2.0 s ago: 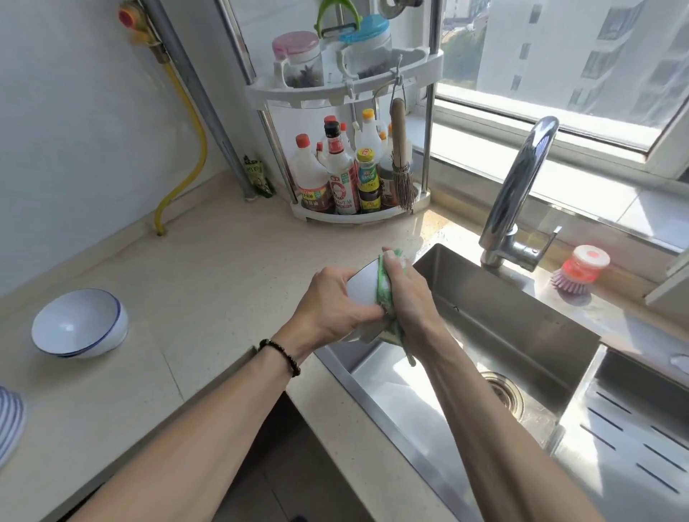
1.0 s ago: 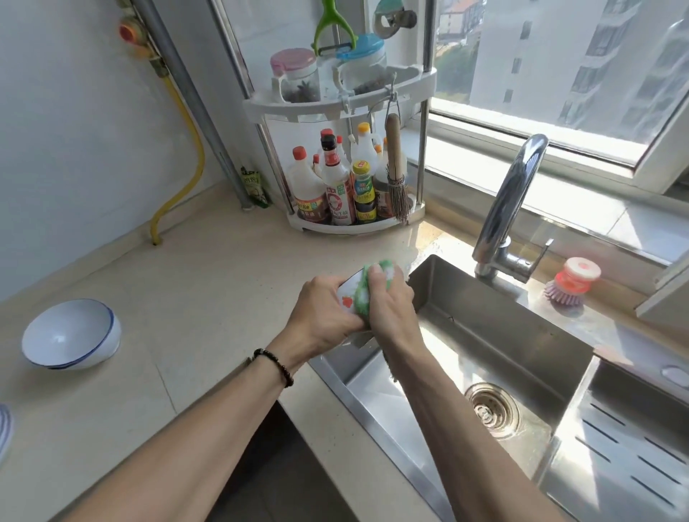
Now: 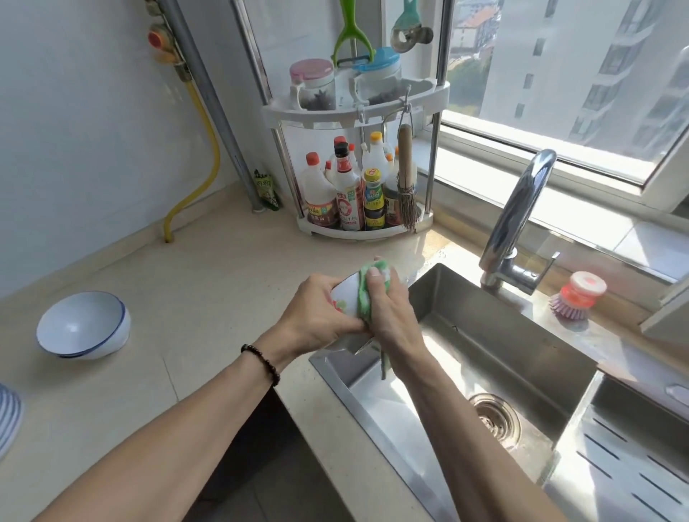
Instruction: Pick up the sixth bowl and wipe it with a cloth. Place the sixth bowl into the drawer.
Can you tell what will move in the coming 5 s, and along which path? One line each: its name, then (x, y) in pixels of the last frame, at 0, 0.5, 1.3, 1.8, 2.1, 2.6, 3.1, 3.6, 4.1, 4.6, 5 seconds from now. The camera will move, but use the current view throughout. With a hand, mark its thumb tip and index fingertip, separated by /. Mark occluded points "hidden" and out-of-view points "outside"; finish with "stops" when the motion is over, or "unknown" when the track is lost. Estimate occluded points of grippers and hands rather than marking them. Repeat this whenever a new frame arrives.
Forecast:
white bowl with red flowers: (350, 305) (349, 300) (323, 321) (288, 337) (196, 383) outside outside outside outside outside outside
green and white cloth: (369, 291) (372, 299) (339, 295) (314, 324) (225, 349) outside outside outside outside outside outside
left hand: (370, 334)/(365, 317) (369, 328)/(356, 317) (356, 340)/(346, 325) (306, 355)/(294, 338) (195, 398)/(194, 374) outside outside outside outside outside outside
right hand: (369, 259)/(356, 274) (375, 261)/(353, 287) (330, 284)/(326, 298) (295, 282)/(282, 319) (201, 320)/(191, 346) outside outside outside outside outside outside

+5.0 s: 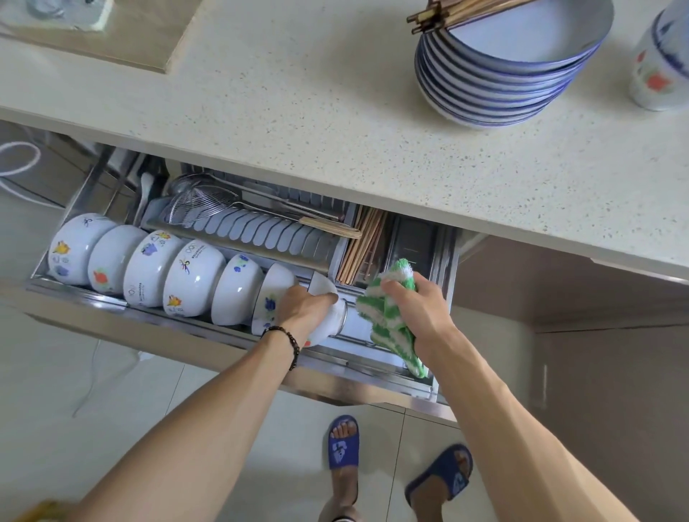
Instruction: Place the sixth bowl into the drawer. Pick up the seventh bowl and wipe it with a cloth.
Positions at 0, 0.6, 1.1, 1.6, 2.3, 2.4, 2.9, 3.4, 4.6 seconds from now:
white bowl with red flowers: (326, 308) (313, 289) (313, 289) hidden hidden hidden hidden hidden hidden
white bowl with blue flowers: (675, 32) (675, 32) (675, 32) outside outside outside outside outside outside
green and white cloth: (391, 315) (527, 261) outside outside outside outside outside outside outside
left hand: (335, 293)/(307, 293) (468, 239)/(434, 201) outside (678, 39)/(651, 23) outside outside outside outside unknown
right hand: (382, 283)/(381, 283) (536, 187)/(521, 213) outside outside outside outside outside outside outside

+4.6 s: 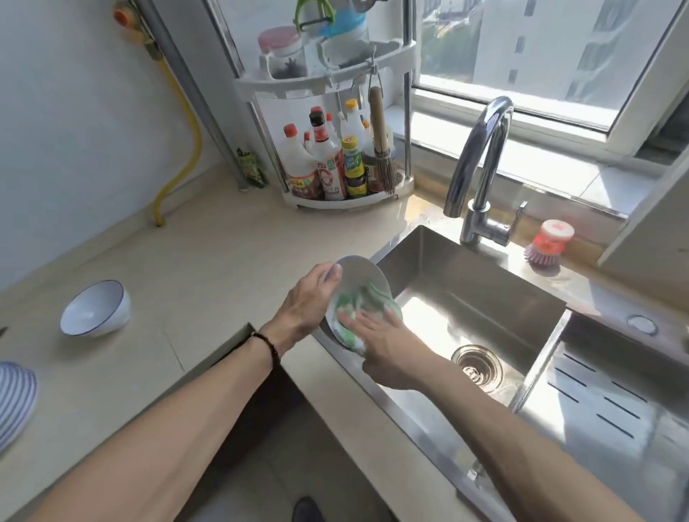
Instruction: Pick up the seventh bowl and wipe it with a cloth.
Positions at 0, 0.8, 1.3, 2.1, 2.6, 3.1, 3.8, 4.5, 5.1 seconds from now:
white bowl with blue flowers: (358, 296) (342, 281) (326, 295) (324, 271) (319, 262) (322, 267) (327, 266) (327, 262) (312, 265)
green and white cloth: (364, 312) (354, 302) (351, 299) (337, 287) (344, 286) (327, 297) (331, 295) (313, 298) (332, 277)
left hand: (344, 258)/(345, 271) (309, 249)/(316, 251) (307, 248)/(322, 266) (304, 264)/(310, 262) (297, 258)/(292, 268) (300, 259)/(299, 266) (305, 255)/(290, 270) (306, 258)/(310, 254) (287, 255)/(279, 273)
right hand: (367, 354)/(339, 302) (340, 332)/(316, 317) (352, 343)/(329, 319) (350, 319)/(312, 292) (331, 321)/(312, 310) (313, 324)/(305, 316) (345, 318)/(302, 289) (319, 317)/(308, 309) (330, 313)/(296, 285)

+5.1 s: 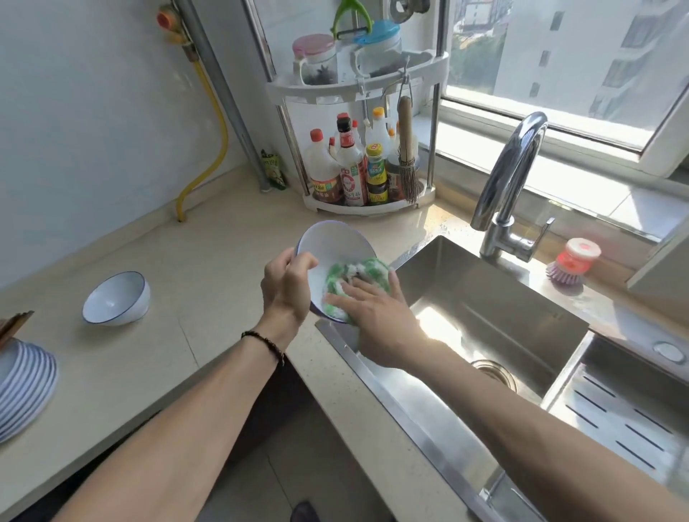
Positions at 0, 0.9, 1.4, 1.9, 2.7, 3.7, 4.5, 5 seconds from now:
white bowl with blue flowers: (336, 269) (336, 271) (336, 312) (346, 285) (359, 293) (359, 288) (367, 280) (356, 279)
green and white cloth: (354, 282) (354, 279) (343, 283) (351, 306) (382, 278) (372, 265) (388, 283) (373, 258)
left hand: (313, 258)/(303, 275) (321, 259)/(329, 256) (326, 281)/(337, 286) (331, 263)/(334, 275) (379, 303)/(377, 302) (380, 306)/(374, 305) (387, 308)/(379, 289) (383, 301)/(371, 290)
right hand: (351, 319)/(318, 288) (365, 320)/(326, 270) (367, 315)/(319, 289) (360, 335)/(338, 311) (372, 283)/(377, 253) (358, 244)/(356, 240) (386, 232)/(374, 238) (363, 239)/(360, 236)

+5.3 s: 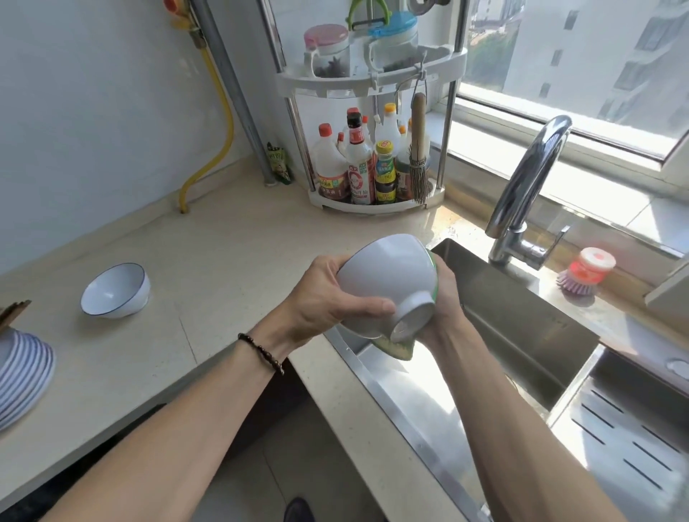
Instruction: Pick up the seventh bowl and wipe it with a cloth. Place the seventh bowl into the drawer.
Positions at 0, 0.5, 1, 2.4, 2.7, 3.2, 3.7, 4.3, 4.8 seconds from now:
white bowl with blue flowers: (388, 285) (384, 291) (367, 284) (365, 294) (381, 300) (376, 291) (348, 291) (146, 357) outside
green and white cloth: (412, 328) (400, 284) (382, 262) (387, 288) (424, 268) (397, 296) (366, 282) (251, 323) (15, 477)
left hand: (392, 315)/(392, 281) (403, 319)/(394, 296) (397, 308)/(385, 291) (388, 320)/(377, 298) (394, 320)/(396, 288) (399, 316)/(385, 292) (373, 316)/(362, 293) (187, 316)/(177, 306) outside
right hand: (413, 250)/(383, 262) (399, 242)/(381, 257) (380, 239)/(369, 237) (381, 241)/(362, 265) (404, 250)/(383, 268) (389, 238)/(368, 262) (361, 237)/(342, 259) (251, 283)/(221, 301) outside/(28, 424)

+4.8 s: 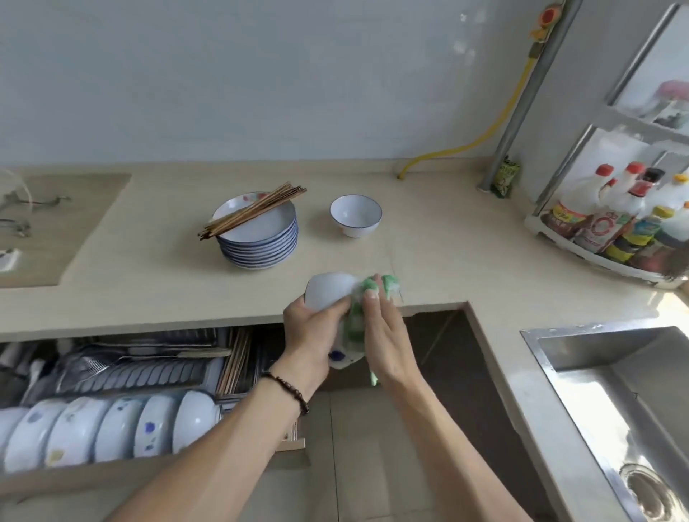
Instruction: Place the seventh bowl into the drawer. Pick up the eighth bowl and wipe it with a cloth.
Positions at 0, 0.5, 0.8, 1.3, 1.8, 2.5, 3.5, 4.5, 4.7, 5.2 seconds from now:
white bowl with blue flowers: (334, 314) (221, 351) (198, 361) (218, 391) (226, 404) (222, 403) hidden hidden hidden hidden
green and white cloth: (368, 310) (278, 336) (259, 378) (278, 384) (268, 388) (279, 354) (647, 355) (676, 403) outside hidden
left hand: (361, 296)/(339, 292) (249, 345)/(238, 327) (220, 343)/(205, 345) (239, 384)/(224, 381) (245, 396)/(228, 397) (255, 332)/(262, 346) (672, 399)/(670, 371) (653, 396)/(664, 389) (680, 419)/(679, 415) (683, 388)/(685, 391)
right hand: (368, 280)/(362, 278) (258, 290)/(242, 300) (258, 346)/(246, 362) (274, 362)/(279, 351) (265, 369)/(263, 362) (267, 358)/(288, 321) (654, 361)/(660, 350) outside outside outside

